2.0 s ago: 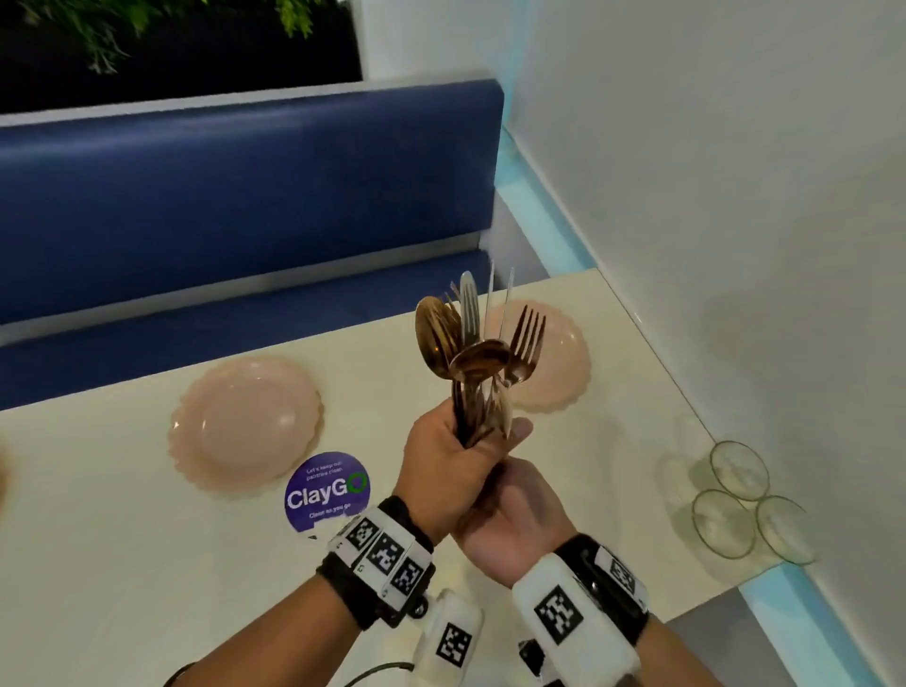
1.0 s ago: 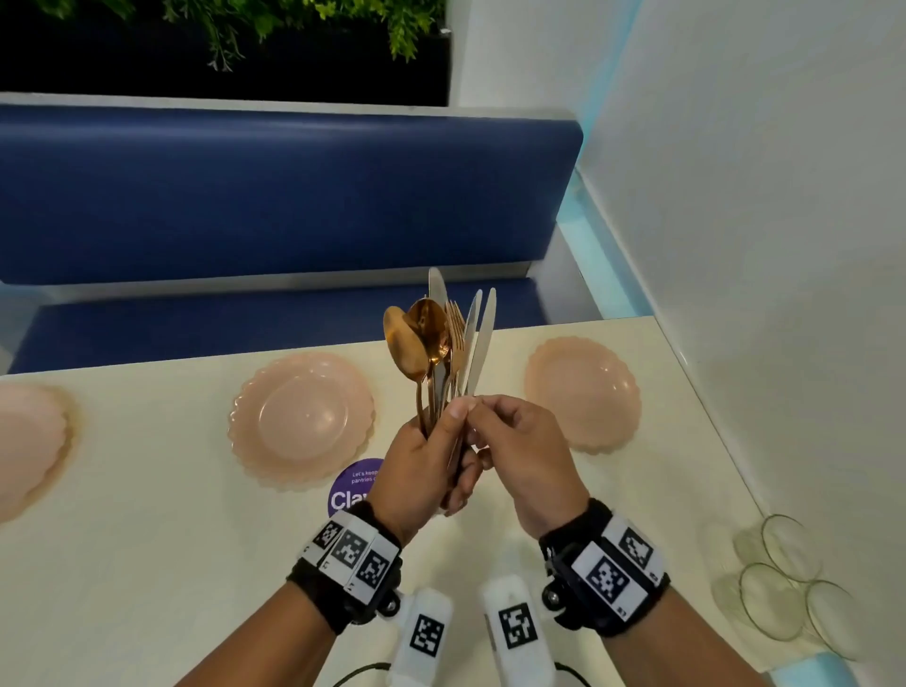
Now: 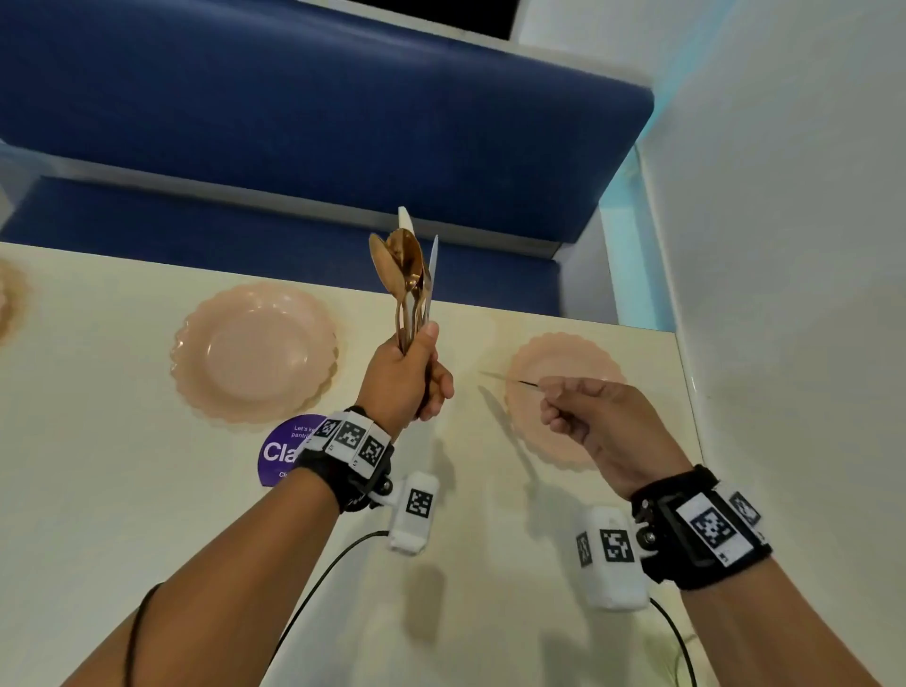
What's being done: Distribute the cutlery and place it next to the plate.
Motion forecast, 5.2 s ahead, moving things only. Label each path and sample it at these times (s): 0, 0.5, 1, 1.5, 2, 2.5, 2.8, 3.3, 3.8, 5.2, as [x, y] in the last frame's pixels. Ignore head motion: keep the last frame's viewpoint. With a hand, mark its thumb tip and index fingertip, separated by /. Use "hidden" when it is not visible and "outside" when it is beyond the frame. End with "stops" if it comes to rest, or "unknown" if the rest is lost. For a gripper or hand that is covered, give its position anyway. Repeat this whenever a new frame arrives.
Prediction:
bunch of cutlery: [412, 293] [405, 300] [393, 290] [432, 290] [440, 305] [440, 307] [436, 309] [430, 311] [420, 303] [395, 323]
silver table knife: [535, 385] [508, 381] [491, 364] [494, 386] [481, 374] [481, 368] [480, 368] [478, 368] [481, 397] [481, 397]
left hand: [431, 321]/[432, 362] [426, 326]/[430, 365] [415, 318]/[420, 360] [449, 318]/[449, 353] [455, 331]/[452, 362] [453, 334]/[450, 364] [450, 336]/[445, 370] [446, 339]/[440, 374] [433, 336]/[434, 357] [411, 353]/[410, 376]
right hand: [551, 393]/[539, 391] [521, 403]/[507, 390] [532, 331]/[514, 336] [499, 317]/[494, 329] [474, 346]/[489, 338] [476, 339]/[492, 330] [476, 335]/[489, 334] [478, 337]/[486, 338] [432, 326]/[433, 330] [472, 379]/[457, 375]

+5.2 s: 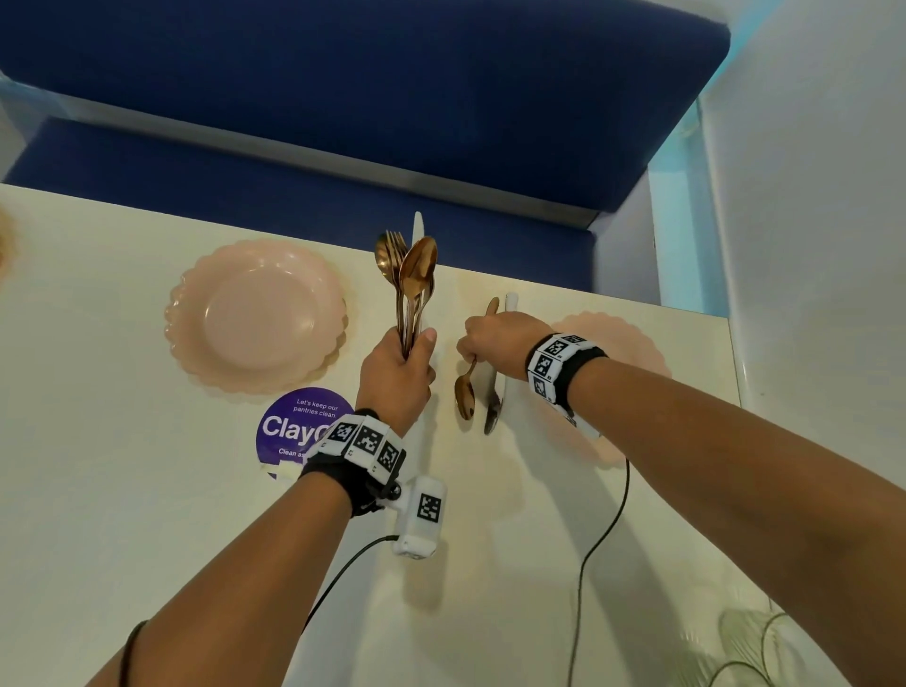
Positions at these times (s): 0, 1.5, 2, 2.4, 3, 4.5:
bunch of cutlery: [411, 290] [431, 303] [424, 307] [424, 303] [437, 294] [345, 265]
left hand: [428, 326]/[425, 353] [447, 338]/[442, 364] [441, 342]/[437, 368] [442, 339]/[436, 365] [426, 360]/[413, 359] [343, 323]/[358, 346]
right hand: [494, 359]/[477, 353] [508, 368]/[492, 356] [509, 367]/[491, 355] [482, 347]/[476, 347] [412, 328]/[405, 336] [324, 308]/[321, 330]

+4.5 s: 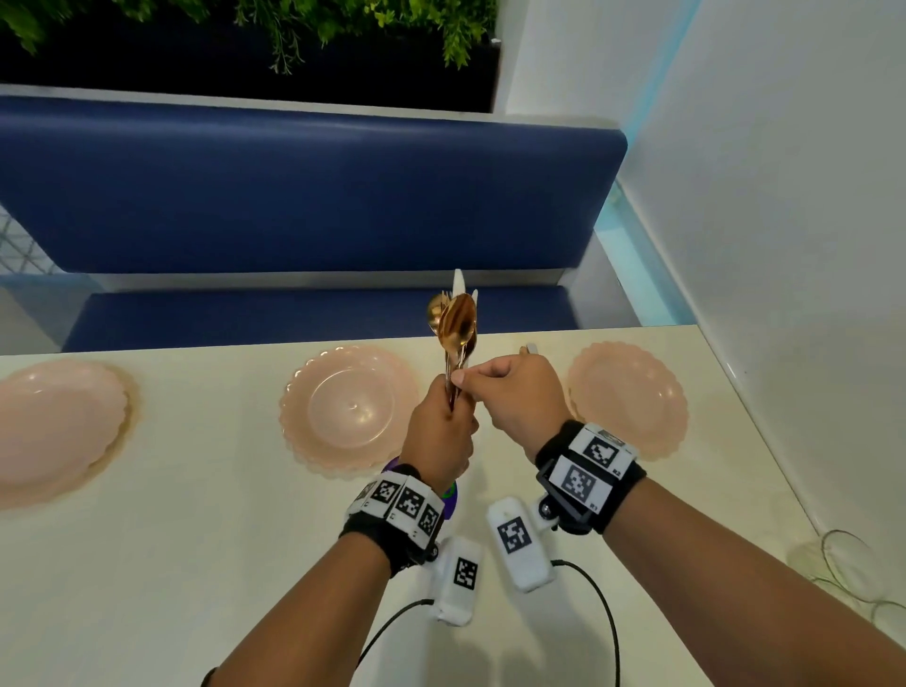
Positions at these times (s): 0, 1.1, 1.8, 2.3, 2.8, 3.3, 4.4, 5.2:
bunch of cutlery: [456, 340] [565, 330] [566, 336] [567, 338] [551, 335] [419, 349] [152, 369] [152, 367]
gold fork: hidden [707, 367] [696, 394] stops
silver table knife: hidden hidden hidden hidden [560, 339] [458, 357] [253, 395] [259, 400]
left hand: [465, 379]/[474, 394] [580, 363]/[578, 381] [579, 366]/[576, 385] [581, 368]/[579, 384] [565, 360]/[573, 378] [436, 380]/[451, 402] [165, 402]/[177, 420] [165, 396]/[176, 416]
right hand: [459, 368]/[459, 384] [746, 357]/[729, 362] [701, 387]/[690, 388] [718, 387]/[699, 391] [669, 369]/[671, 373] [462, 409]/[438, 392] [237, 402]/[247, 398] [245, 389]/[260, 375]

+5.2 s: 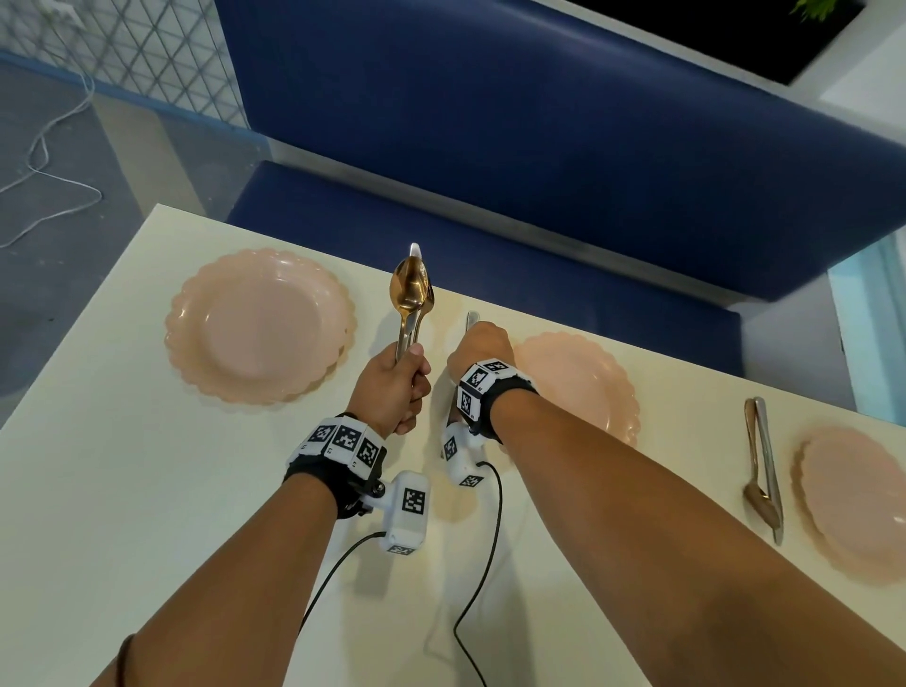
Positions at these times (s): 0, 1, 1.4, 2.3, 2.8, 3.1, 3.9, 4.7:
bunch of cutlery: [411, 307] [376, 298] [353, 268] [394, 300] [394, 304] [394, 299] [445, 318] [602, 371]
silver table knife: [464, 361] [462, 392] stops
gold spoon: hidden [513, 250] [426, 368] [445, 380] [447, 380] [447, 379] [456, 366] [456, 366]
gold fork: hidden hidden hidden hidden hidden hidden [544, 302] [672, 436]
silver table knife: hidden [377, 298] [353, 268] [394, 300] [394, 304] [394, 299] [439, 318] [598, 372]
left hand: [416, 344]/[422, 370] [386, 339]/[394, 358] [374, 311]/[385, 329] [404, 340]/[413, 359] [405, 346]/[414, 365] [406, 343]/[414, 362] [454, 353]/[472, 380] [606, 408]/[618, 433]
right hand: [465, 349]/[476, 336] [512, 258]/[506, 260] [441, 364]/[436, 365] [462, 391]/[445, 373] [460, 384]/[442, 371] [460, 375]/[443, 373] [548, 295]/[547, 303] [701, 448]/[678, 435]

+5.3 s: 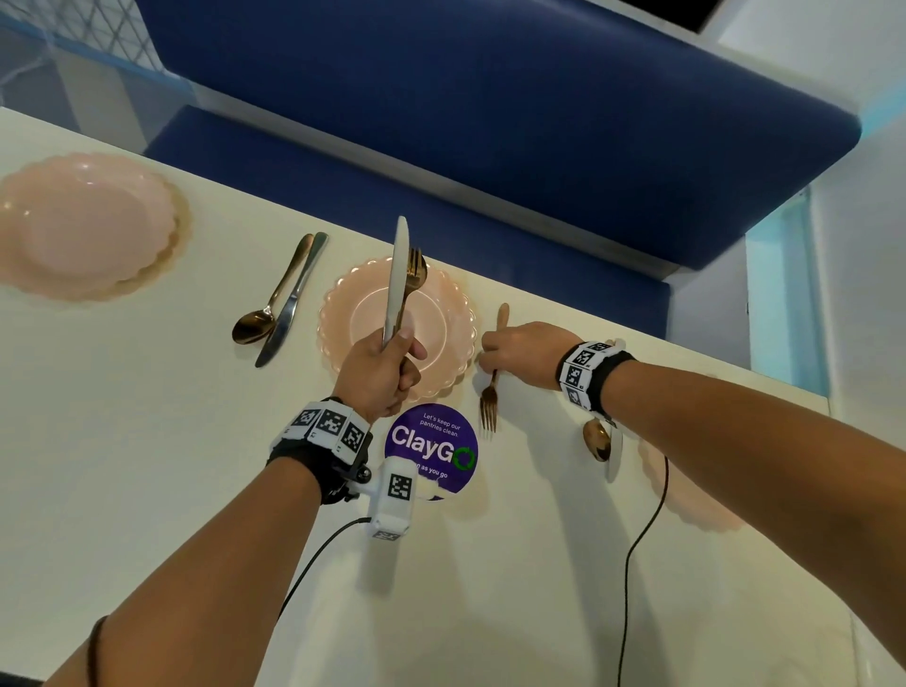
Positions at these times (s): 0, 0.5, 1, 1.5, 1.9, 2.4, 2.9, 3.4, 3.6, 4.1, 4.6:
bunch of cutlery: [401, 288] [397, 297] [339, 287] [83, 235] outside outside outside outside outside outside outside
gold fork: [495, 368] [493, 366] [502, 329] [502, 329] [502, 329] [502, 329] [502, 329] hidden hidden hidden hidden
silver table knife: [396, 288] [392, 298] [316, 286] [21, 227] outside outside outside outside outside stops
left hand: [405, 325]/[417, 354] [401, 335]/[413, 364] [337, 328]/[360, 350] [79, 273]/[119, 319] outside outside outside outside outside outside outside
right hand: [513, 372]/[486, 360] [510, 373]/[482, 360] [379, 316]/[370, 321] [116, 285]/[130, 294] outside outside outside outside outside outside outside

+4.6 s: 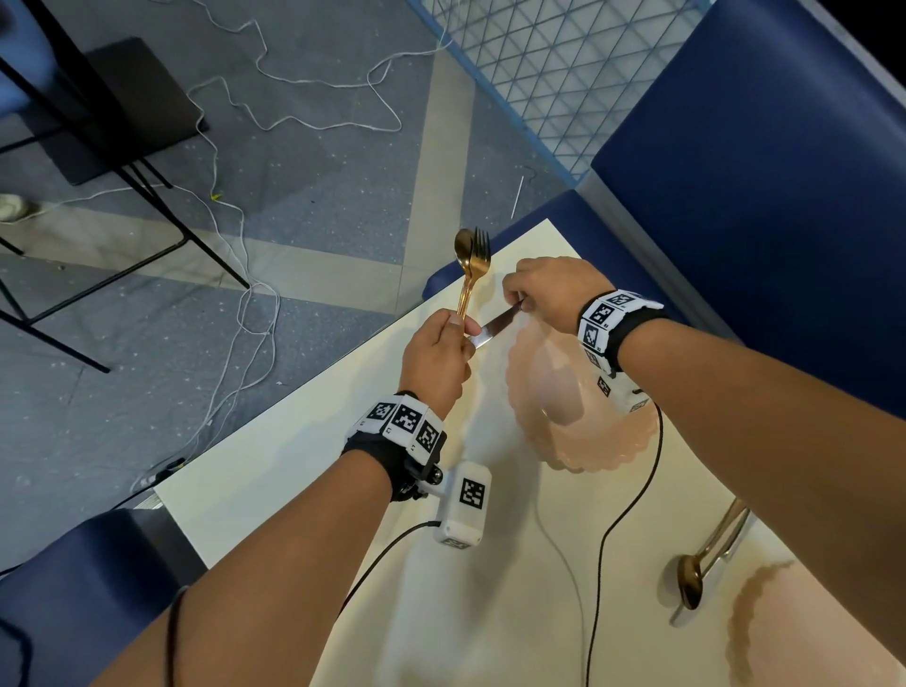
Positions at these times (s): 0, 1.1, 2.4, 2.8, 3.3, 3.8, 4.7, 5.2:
bunch of cutlery: [471, 272] [495, 263] hidden hidden hidden hidden hidden hidden
gold spoon: hidden [494, 267] [492, 298] [494, 305] [493, 306] [501, 301] [550, 302] [550, 302]
gold fork: [471, 282] hidden [477, 269] [473, 274] [470, 277] [479, 280] [660, 483] hidden
left hand: [450, 319]/[473, 336] [482, 315]/[494, 324] [470, 308]/[479, 312] [462, 315]/[470, 318] [458, 321]/[466, 324] [466, 321]/[471, 310] [652, 453]/[653, 469] unknown
right hand: [525, 304]/[516, 302] [474, 293]/[478, 313] [517, 301]/[499, 295] [516, 298]/[501, 292] [521, 298]/[506, 294] [528, 292]/[514, 284] outside unknown

